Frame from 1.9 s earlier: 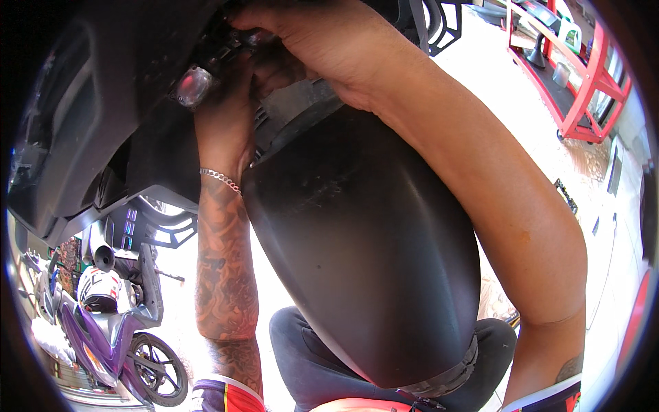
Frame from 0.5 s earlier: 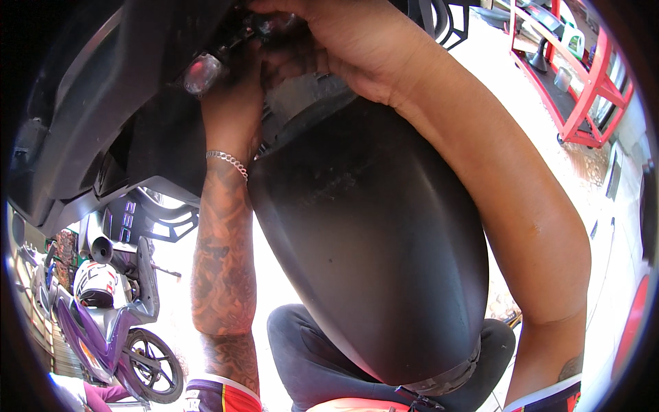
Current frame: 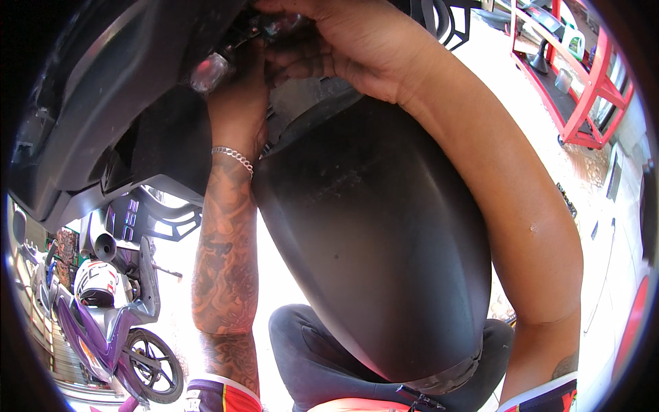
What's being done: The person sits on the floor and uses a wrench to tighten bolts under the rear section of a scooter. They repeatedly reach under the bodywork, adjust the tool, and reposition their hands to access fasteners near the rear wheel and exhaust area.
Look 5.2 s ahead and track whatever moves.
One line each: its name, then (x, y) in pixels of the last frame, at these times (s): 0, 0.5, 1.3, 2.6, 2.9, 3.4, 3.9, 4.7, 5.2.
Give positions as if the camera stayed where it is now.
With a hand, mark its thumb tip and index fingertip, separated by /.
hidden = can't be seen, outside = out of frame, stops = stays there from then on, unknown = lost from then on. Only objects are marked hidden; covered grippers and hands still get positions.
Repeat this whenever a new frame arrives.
metal wrench: hidden hidden hidden (492, 374) (573, 261) (464, 103) (482, 270) stops
left hand: (260, 49)/(266, 47) (259, 42)/(265, 45) (205, 71)/(235, 52) (240, 80)/(239, 57) (253, 56)/(253, 55) (251, 50)/(255, 49) (248, 51)/(253, 50) (260, 71)/(250, 51) (256, 61)/(257, 52)
right hand: outside/(258, 14) (432, 43)/(437, 39) (521, 374)/(531, 367) (491, 388)/(497, 386) (571, 280)/(566, 278) (503, 135)/(495, 132) (490, 278)/(490, 276) (282, 66)/(275, 63) (259, 45)/(254, 64)

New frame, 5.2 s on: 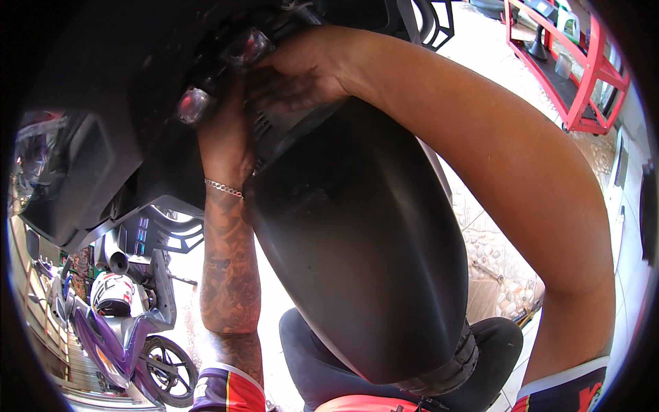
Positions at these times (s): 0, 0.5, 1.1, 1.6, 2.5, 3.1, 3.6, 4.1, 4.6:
left hand: (243, 81)/(244, 71) (235, 75)/(247, 72) (230, 78)/(241, 79) (230, 77)/(244, 77) (219, 82)/(231, 67) (217, 81)/(232, 63) (211, 80)/(235, 66) (211, 80)/(242, 66) (215, 94)/(234, 72)
right hand: (243, 67)/(241, 84) (236, 75)/(236, 91) (237, 83)/(234, 89) (232, 82)/(233, 96) (235, 92)/(236, 88) (237, 99)/(236, 86) (233, 94)/(236, 87) stops

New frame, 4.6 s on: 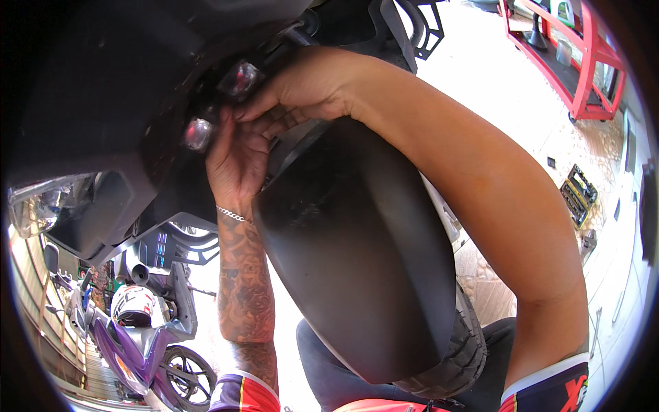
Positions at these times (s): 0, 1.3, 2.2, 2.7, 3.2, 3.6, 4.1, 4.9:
left hand: (218, 119)/(234, 98) (229, 141)/(192, 116) (210, 91)/(212, 85) (208, 93)/(207, 87) (208, 95)/(206, 87) (210, 98)/(205, 87) (210, 91)/(210, 80) (207, 94)/(206, 84)

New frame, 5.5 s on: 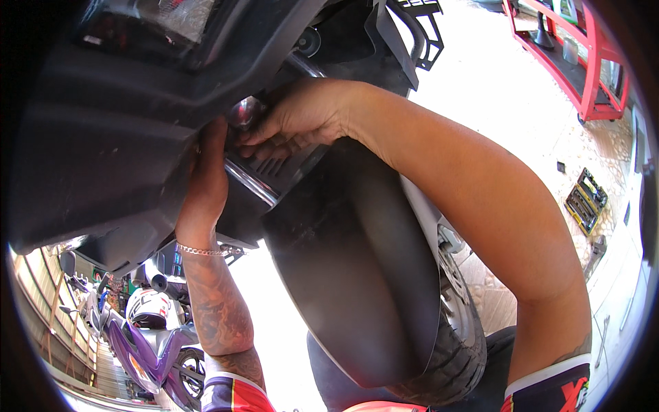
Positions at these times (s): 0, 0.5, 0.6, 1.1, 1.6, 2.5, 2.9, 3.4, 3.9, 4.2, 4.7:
left hand: (215, 122)/(212, 107) (230, 149)/(208, 123) (231, 163)/(205, 137) (243, 222)/(213, 191) (258, 198)/(237, 171) (253, 159)/(246, 139) (255, 159)/(248, 136) (257, 153)/(256, 137) (258, 148)/(249, 122) (245, 149)/(243, 117) (241, 145)/(234, 114)
right hand: (239, 146)/(237, 143) (299, 144)/(307, 134) (294, 151)/(300, 134) (259, 127)/(244, 95) (264, 101)/(263, 70) (280, 80)/(261, 53) (268, 96)/(252, 69) (259, 108)/(255, 76) (254, 123)/(241, 99) (251, 116)/(254, 89) (268, 102)/(263, 89)

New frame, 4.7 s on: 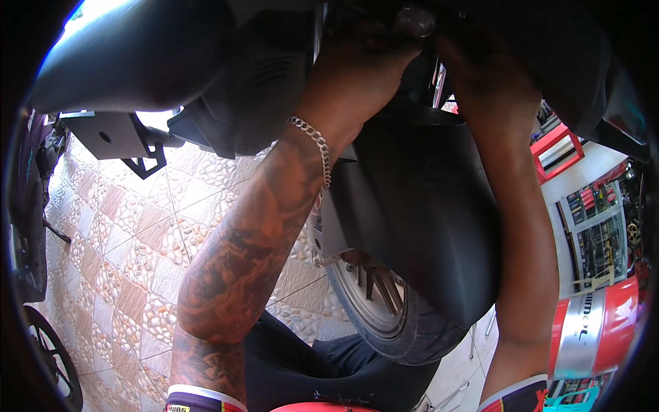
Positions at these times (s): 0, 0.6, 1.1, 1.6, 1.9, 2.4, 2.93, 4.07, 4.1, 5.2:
left hand: (421, 45)/(395, 8) (432, 46)/(427, 47) (427, 43)/(428, 40) (431, 60)/(445, 42) (414, 24)/(416, 7) (419, 16)/outside (422, 16)/outside (415, 18)/(406, 1) (416, 18)/(408, 1) (418, 49)/(413, 36)
right hand: (448, 48)/(446, 35) (436, 46)/(446, 29) (437, 48)/(452, 27) (435, 52)/(473, 27) (423, 71)/(453, 84) (442, 49)/(467, 11) (443, 55)/(461, 30) (444, 72)/(439, 55) (442, 71)/(438, 54) (457, 51)/(465, 42)

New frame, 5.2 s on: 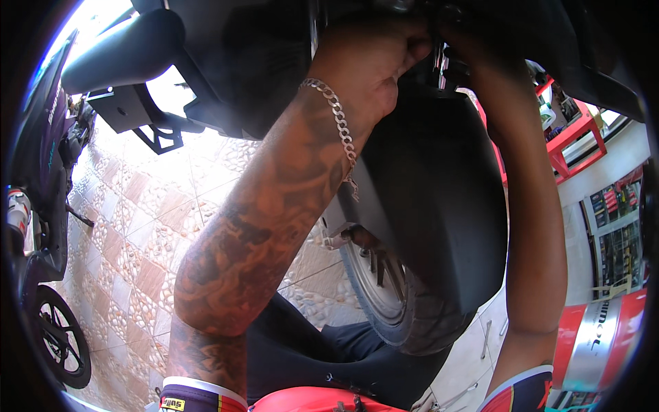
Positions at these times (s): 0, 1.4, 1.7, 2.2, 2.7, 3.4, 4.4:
left hand: (412, 29)/(409, 18) (390, 25)/(396, 6) (385, 22)/(394, 4) (386, 17)/(403, 7) (389, 17)/(406, 5) (410, 32)/(427, 19) (415, 3)/(418, 3)
right hand: (450, 27)/(462, 20) (440, 26)/(451, 30) (436, 34)/(451, 44) (440, 29)/(445, 19) (433, 31)/(444, 19) (442, 52)/(439, 36) (454, 16)/(456, 5)

